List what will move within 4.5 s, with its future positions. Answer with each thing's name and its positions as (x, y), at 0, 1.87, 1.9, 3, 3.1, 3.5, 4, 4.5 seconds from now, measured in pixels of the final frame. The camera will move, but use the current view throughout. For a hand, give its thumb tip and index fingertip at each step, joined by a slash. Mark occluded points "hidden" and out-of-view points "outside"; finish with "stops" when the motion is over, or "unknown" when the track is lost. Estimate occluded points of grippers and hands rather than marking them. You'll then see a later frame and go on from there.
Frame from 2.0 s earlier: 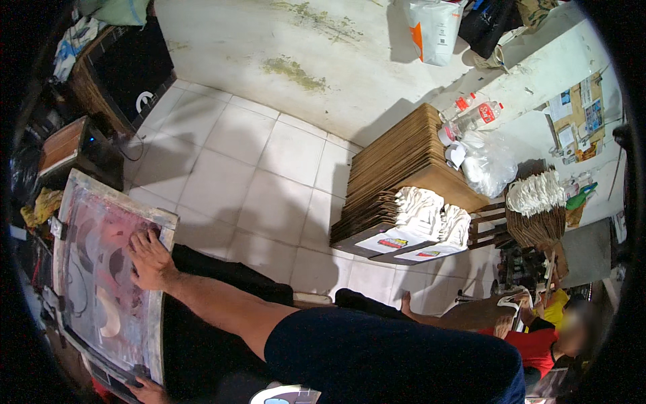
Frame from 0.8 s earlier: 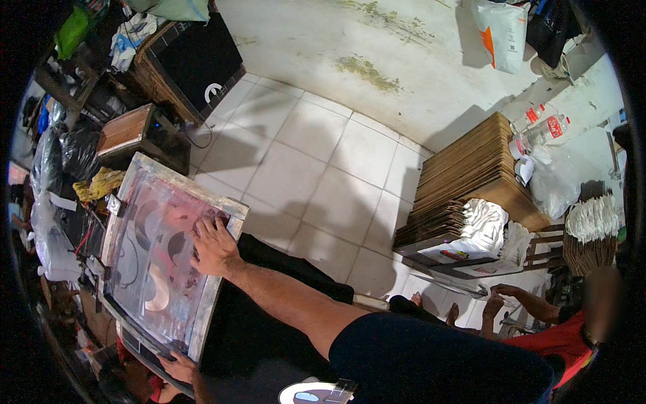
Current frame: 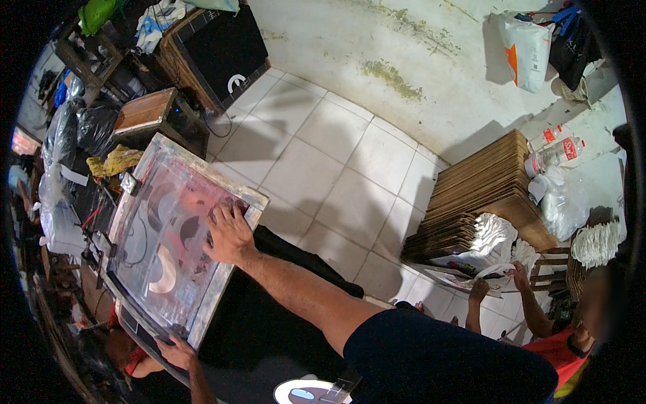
left hand: (169, 333)/(153, 337) (171, 335)/(156, 338) (171, 335)/(156, 339) (296, 354)/(271, 359) (333, 349)/(306, 358) (350, 341)/(319, 350) (347, 345)/(318, 353) (274, 135)/(265, 135)
right hand: (209, 242)/(212, 216) (209, 238)/(213, 211) (211, 239)/(215, 213) (211, 247)/(213, 225) (215, 253)/(213, 232) (253, 249)/(231, 237) (393, 188)/(400, 188) (361, 95)/(360, 98)

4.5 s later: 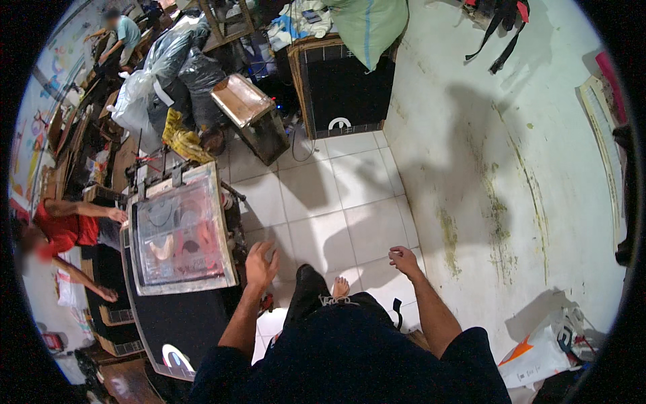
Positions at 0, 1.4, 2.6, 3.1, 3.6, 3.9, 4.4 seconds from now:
board with black printed shirt: (345, 91) (334, 91) (335, 99) (334, 96) (336, 106) (334, 101) (332, 95)
bunch of black and orange cables: hidden (296, 4) (296, 4) (296, 4) (304, 9) (309, 13) (308, 16)
left hand: (274, 251)/(270, 244) (414, 240)/(414, 243) (335, 159)/(330, 166) (306, 93)/(294, 93) (288, 70)/(286, 73) (290, 75)/(282, 73) (285, 186)/(279, 193)
right hand: (388, 253)/(390, 250) (336, 64)/(330, 50) (328, 66)/(332, 64) (342, 67)/(338, 65) (347, 71)/(343, 70) (342, 66)/(339, 64) (337, 59)/(340, 60)

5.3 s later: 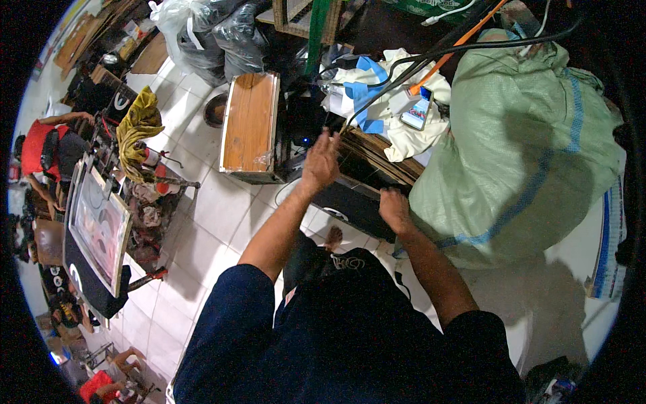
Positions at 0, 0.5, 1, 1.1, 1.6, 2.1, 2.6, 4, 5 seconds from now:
board with black printed shirt: (353, 207) (353, 201) (350, 203) (347, 205) (337, 196) (347, 205) (354, 206) (343, 191) (343, 191)
brown cardboard sheets: hidden hidden hidden hidden hidden (349, 177) (352, 177) (314, 177) (193, 174)
bunch of black and orange cables: (419, 67) (365, 115) (333, 117) (342, 115) (400, 88) stops
left hand: (335, 157)/(334, 134) (294, 184)/(270, 155) (275, 188)/(255, 155) (268, 183)/(253, 152) (291, 167)/(282, 139) (323, 189)/(323, 184) (328, 190)/(326, 187) (289, 173)/(279, 167) (154, 169)/(155, 170)
right hand: (384, 197)/(385, 196) (384, 190)/(393, 181) (380, 186)/(395, 176) (379, 189)/(396, 178) (373, 202)/(381, 191) (378, 193)/(389, 179) (379, 197)/(385, 182) (343, 184)/(350, 181) (214, 157)/(216, 155)

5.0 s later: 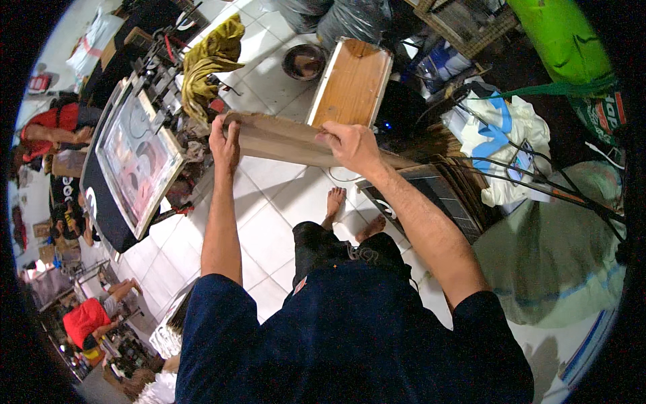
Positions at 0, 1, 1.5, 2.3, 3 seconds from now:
brown cardboard sheets: (288, 141) (308, 160) (390, 208) (419, 207) (426, 207)
left hand: (235, 120)/(234, 119) (223, 102)/(226, 95) (364, 181)/(359, 177) (286, 222)/(279, 214) (295, 210)/(291, 205)
right hand: (326, 136)/(327, 132) (351, 190)/(359, 181) (423, 226)/(433, 221) (450, 234)/(456, 227) (428, 219)/(434, 207)

